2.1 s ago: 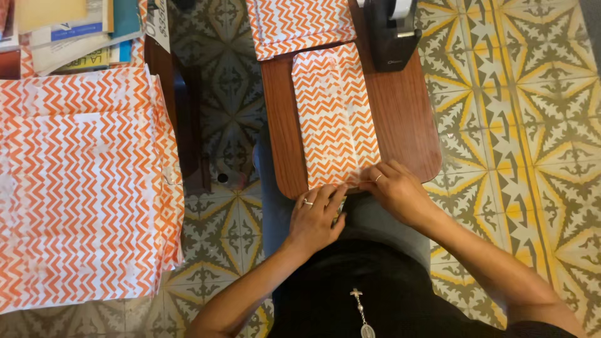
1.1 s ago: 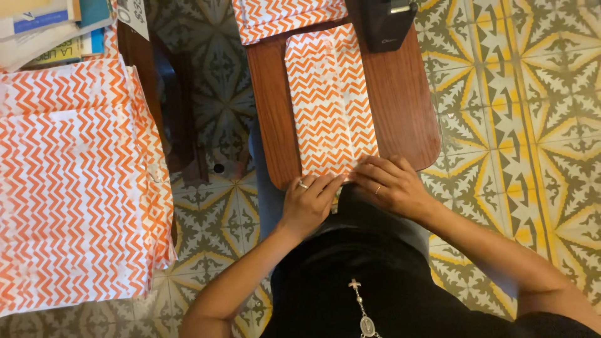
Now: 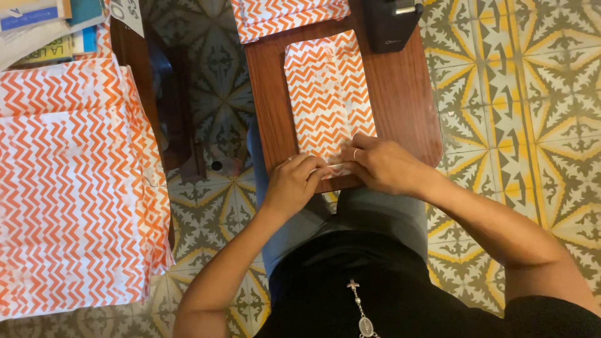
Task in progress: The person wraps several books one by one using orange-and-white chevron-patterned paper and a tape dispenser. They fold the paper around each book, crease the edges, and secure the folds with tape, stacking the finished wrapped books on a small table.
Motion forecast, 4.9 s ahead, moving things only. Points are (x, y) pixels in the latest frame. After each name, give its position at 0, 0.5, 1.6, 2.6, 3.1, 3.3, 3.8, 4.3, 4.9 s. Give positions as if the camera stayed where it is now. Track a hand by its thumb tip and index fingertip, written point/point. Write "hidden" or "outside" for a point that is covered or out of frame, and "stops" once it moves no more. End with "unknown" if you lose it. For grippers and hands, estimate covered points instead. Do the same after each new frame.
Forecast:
piece of clear tape: hidden hidden hidden hidden hidden (401, 30) (395, 45) (388, 43) (357, 130)
left hand: (329, 169)/(325, 168) (320, 167)/(314, 155) (345, 203)/(340, 161) (362, 210)/(363, 159) (363, 210)/(364, 157) (363, 210)/(363, 158) (361, 210)/(362, 158) (363, 207)/(363, 156) (360, 202)/(357, 165)
right hand: (341, 167)/(352, 163) (342, 163)/(347, 161) (374, 158)/(375, 151) outside/(412, 14) (407, 29)/(410, 32) (408, 31)/(404, 36) (404, 43)/(399, 44) (395, 47)/(417, 25) (365, 132)/(376, 125)

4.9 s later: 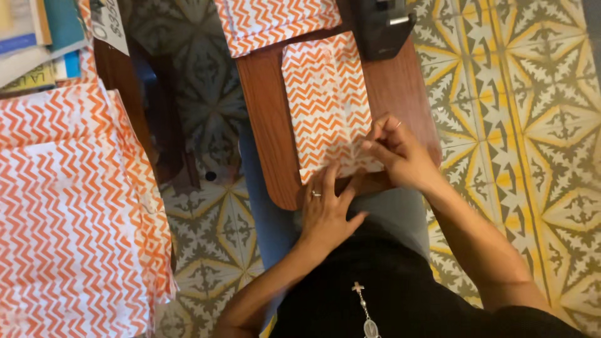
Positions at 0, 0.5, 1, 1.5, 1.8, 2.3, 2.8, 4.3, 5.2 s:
book wrapped in orange-and-white chevron paper: (330, 107) (326, 108) (326, 106) (341, 134) (350, 172) (335, 142) (328, 131) (332, 124) (335, 124)
piece of clear tape: (357, 143) (334, 156) (341, 151) hidden hidden hidden hidden hidden hidden
left hand: (363, 213)/(359, 177) (361, 216)/(356, 182) (360, 207)/(344, 158) (356, 244)/(338, 191) (311, 217)/(307, 173) (305, 163)/(299, 140) (336, 208)/(334, 190) (368, 186)/(370, 161) (362, 178)/(368, 162)
right hand: (365, 145)/(376, 137) (339, 161)/(348, 155) (356, 156)/(359, 147) (394, 136)/(388, 126) (410, 158)/(389, 140) (370, 204)/(371, 156) (371, 198)/(351, 186) (395, 183)/(395, 168) (376, 172)/(377, 153)

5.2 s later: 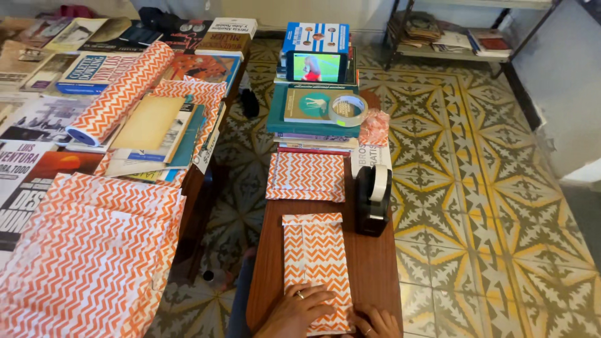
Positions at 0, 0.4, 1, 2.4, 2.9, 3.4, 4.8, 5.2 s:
book wrapped in orange-and-white chevron paper: (316, 270) (317, 272) (312, 271) (303, 265) stops
left hand: (324, 328)/(334, 314) outside/(332, 316) (283, 337)/(293, 321) (282, 322)/(278, 320) outside outside/(287, 325) (273, 316)/(270, 313) (270, 313)/(268, 314)
right hand: (345, 329)/(349, 310) (346, 334)/(361, 336) outside/(314, 311) (297, 321)/(301, 321) (292, 314)/(300, 313) (295, 315)/(303, 316) (291, 315)/(305, 317) (289, 313)/(304, 314)

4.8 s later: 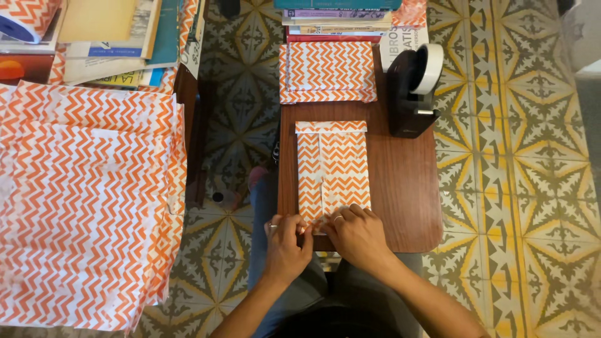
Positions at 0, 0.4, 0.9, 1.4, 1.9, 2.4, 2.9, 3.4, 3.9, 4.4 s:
book wrapped in orange-and-white chevron paper: (333, 175) (334, 175) (332, 176) (333, 177) (336, 178) (335, 177) (336, 177) (336, 187) stops
left hand: (308, 228)/(304, 226) (305, 226)/(303, 226) (321, 259)/(321, 232) (324, 266)/(328, 228) (324, 264)/(335, 231) (337, 270)/(336, 234) (326, 278)/(340, 232) (330, 261)/(339, 240) (333, 248)/(335, 244) (322, 239)/(319, 233)
right hand: (324, 225)/(338, 226) (321, 224)/(336, 223) (331, 227)/(335, 225) (349, 230)/(353, 226) (356, 233)/(347, 228) (345, 259)/(339, 232) (359, 265)/(349, 235) (365, 266)/(355, 241) (345, 249)/(344, 237) (347, 240)/(346, 234)

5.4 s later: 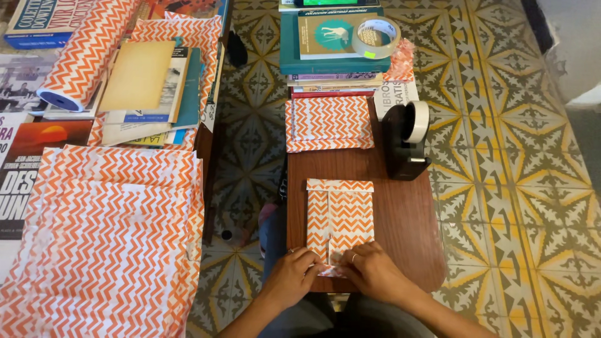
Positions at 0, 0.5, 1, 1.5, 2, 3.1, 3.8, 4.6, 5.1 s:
book wrapped in orange-and-white chevron paper: (340, 226) (341, 224) (342, 223) (339, 220) (339, 219) (339, 212) stops
piece of clear tape: hidden hidden hidden hidden hidden (414, 172) (392, 182) (364, 216) (333, 245)
left hand: (323, 264)/(316, 269) (310, 255)/(304, 253) (335, 297)/(343, 269) (337, 297)/(340, 263) (345, 304)/(352, 264) (351, 298)/(353, 256) (348, 298)/(351, 256) (348, 292)/(352, 257) (347, 294)/(346, 267)
right hand: (338, 270)/(346, 268) (340, 270)/(347, 263) (355, 275)/(363, 269) (355, 259)/(367, 261) (363, 258)/(367, 247) (417, 171)/(420, 181) (410, 176)/(412, 179) (376, 207)/(387, 208) (342, 250)/(346, 240)

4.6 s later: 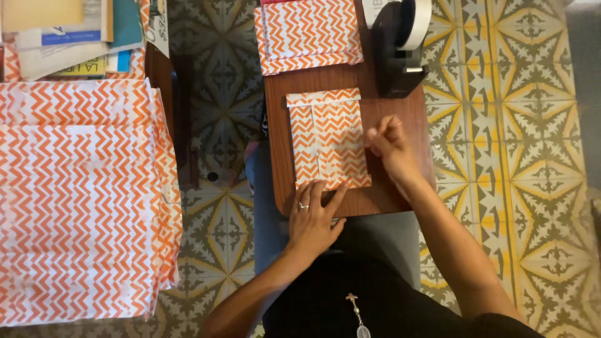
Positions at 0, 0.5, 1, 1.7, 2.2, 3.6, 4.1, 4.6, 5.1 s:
book wrapped in orange-and-white chevron paper: (329, 139) (328, 139) (328, 141) (333, 148) (309, 42) (311, 27) stops
piece of clear tape: (358, 141) (326, 174) (334, 170) hidden hidden hidden hidden hidden hidden
left hand: (343, 218)/(347, 184) (342, 220)/(341, 194) (346, 219)/(335, 177) (285, 182)/(289, 172) (266, 40)/(269, 44) (328, 110)/(304, 74) (326, 109)/(305, 74) (271, 188)/(270, 192) (165, 219)/(142, 210)
right hand: (371, 130)/(382, 130) (336, 179)/(340, 168) (347, 176)/(349, 168) (409, 138)/(414, 140) (399, 149)/(405, 150) unknown

